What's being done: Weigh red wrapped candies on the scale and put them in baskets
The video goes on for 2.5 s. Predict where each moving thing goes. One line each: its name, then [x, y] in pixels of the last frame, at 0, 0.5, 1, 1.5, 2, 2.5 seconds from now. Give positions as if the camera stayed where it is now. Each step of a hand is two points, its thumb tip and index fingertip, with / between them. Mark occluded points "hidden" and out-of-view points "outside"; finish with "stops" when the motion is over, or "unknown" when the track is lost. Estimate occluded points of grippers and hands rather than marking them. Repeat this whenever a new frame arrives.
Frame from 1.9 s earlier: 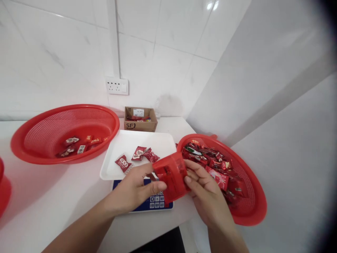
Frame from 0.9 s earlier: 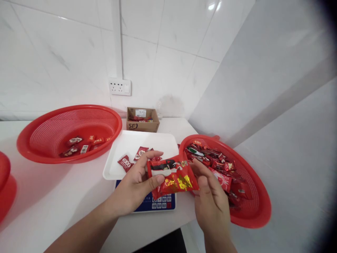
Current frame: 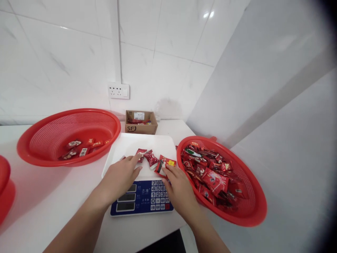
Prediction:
large red packet with gold lettering: [166, 166] [156, 164] stops
left hand: [140, 165]/[143, 156] [153, 181]/[157, 171] [162, 221]/[167, 218] [181, 244]/[184, 240] outside [147, 249]/[155, 243]
right hand: [165, 178]/[161, 167] [186, 173]/[179, 166] [202, 195]/[193, 178] [204, 196]/[190, 181] [205, 195]/[196, 192] [206, 177]/[202, 181]

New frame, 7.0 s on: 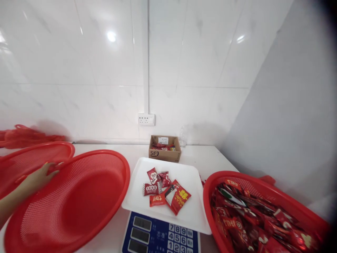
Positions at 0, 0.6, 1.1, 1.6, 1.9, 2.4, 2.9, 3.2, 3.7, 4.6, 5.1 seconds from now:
large red packet with gold lettering: [177, 197] [177, 197] [177, 197] [177, 197] [177, 197] [177, 197] [177, 197] [182, 199] [172, 191] [124, 171] [124, 171]
red plastic basket: hidden [89, 182] [98, 172] [106, 163] stops
small orange-red candy: [157, 200] [157, 200] [157, 200] [157, 200] [161, 195] [154, 177] [139, 170] [129, 166] [129, 166] hidden hidden

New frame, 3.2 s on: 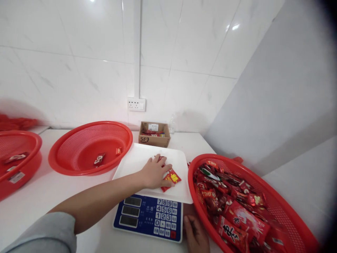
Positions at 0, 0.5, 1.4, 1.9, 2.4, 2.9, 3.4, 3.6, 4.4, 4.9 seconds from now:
large red packet with gold lettering: [169, 179] [160, 172] [113, 157] stops
dark red flat candy packet: hidden hidden hidden hidden hidden [213, 191] [189, 178] [164, 181] [160, 172] [160, 172]
small red candy with colorful print: hidden hidden hidden hidden hidden hidden [177, 180] [147, 185] [138, 177] [139, 179]
left hand: [175, 185]/[171, 166] [160, 172]/[161, 166] [133, 184]/[136, 174] [150, 211]/[156, 207] [151, 209]/[156, 209] [150, 207]/[154, 207] [159, 200]/[163, 188] [151, 183]/[155, 183] [142, 181]/[144, 173] [143, 183]/[146, 175]
right hand: [185, 216]/[181, 222] [185, 216]/[181, 222] [199, 232]/[193, 226] [205, 200]/[201, 180] [208, 212]/[195, 187] [211, 196]/[208, 191] [179, 179]/[183, 173] [155, 183]/[157, 170] [184, 173]/[183, 160] [200, 189]/[203, 174]

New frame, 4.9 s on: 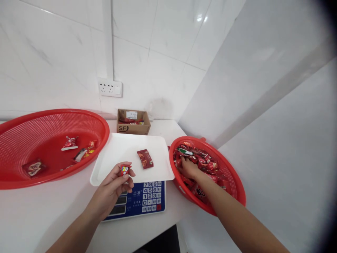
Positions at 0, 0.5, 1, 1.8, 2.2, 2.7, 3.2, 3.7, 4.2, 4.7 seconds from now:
large red packet with gold lettering: hidden hidden [196, 152] [130, 140] [132, 142] [146, 159] [154, 162] [146, 165] [144, 164] [141, 163]
dark red packet with round white label: hidden hidden [183, 156] [120, 151] [121, 153] [130, 165] [128, 161] [127, 160] [155, 157] [153, 158]
small bright red patterned candy: hidden hidden [194, 169] [160, 168] [157, 154] stops
left hand: [129, 173]/[131, 165] [131, 174]/[133, 166] [139, 167]/[145, 162] [119, 149]/[119, 148] [119, 150]/[122, 145] [132, 160]/[138, 154] [124, 154]/[130, 151] [126, 154]/[129, 154] [125, 157]/[130, 146] [127, 168]/[129, 165]
right hand: [177, 167]/[179, 155] [177, 165]/[178, 159] [187, 155]/[184, 147] [155, 156]/[161, 145] [145, 169]/[146, 156] [158, 159]/[144, 152] [154, 157]/[153, 167] [153, 159]/[156, 150] [158, 161]/[158, 154] [147, 174]/[143, 167]

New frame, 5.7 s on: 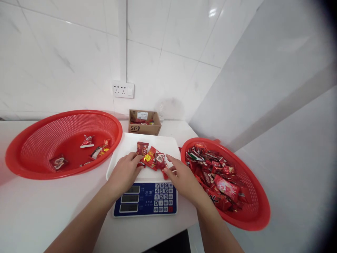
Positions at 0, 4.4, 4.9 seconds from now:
dark red flat candy packet: [142, 150] [100, 156] [100, 156]
large red packet with gold lettering: [151, 157] [169, 167] [169, 167]
dark red packet with round white label: [160, 160] [188, 176] [188, 176]
left hand: [142, 164]/[143, 158] [82, 175]/[79, 171] [154, 170]/[150, 147]
right hand: [167, 167]/[165, 154] [181, 204]/[176, 202] [181, 204]/[176, 202]

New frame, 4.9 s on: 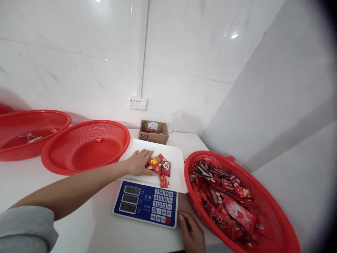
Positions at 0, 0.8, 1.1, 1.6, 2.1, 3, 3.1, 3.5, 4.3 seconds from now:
large red packet with gold lettering: [156, 163] [156, 163] [156, 163] [168, 161] [161, 152] [117, 147] [114, 147] [98, 145] [98, 145]
small bright red patterned candy: [164, 181] [164, 181] [164, 181] [172, 175] [149, 167] [111, 155] stops
left hand: [156, 175]/[155, 153] [121, 145]/[118, 142] [160, 185]/[168, 161] [178, 182]/[178, 170] [162, 154]/[160, 153] unknown
right hand: [179, 215]/[176, 214] [180, 215]/[175, 214] [180, 215]/[175, 214] [179, 215]/[174, 213] [180, 216]/[175, 214] [180, 214]/[175, 214] [181, 214]/[175, 214] [182, 222]/[177, 227] [203, 200]/[198, 180]

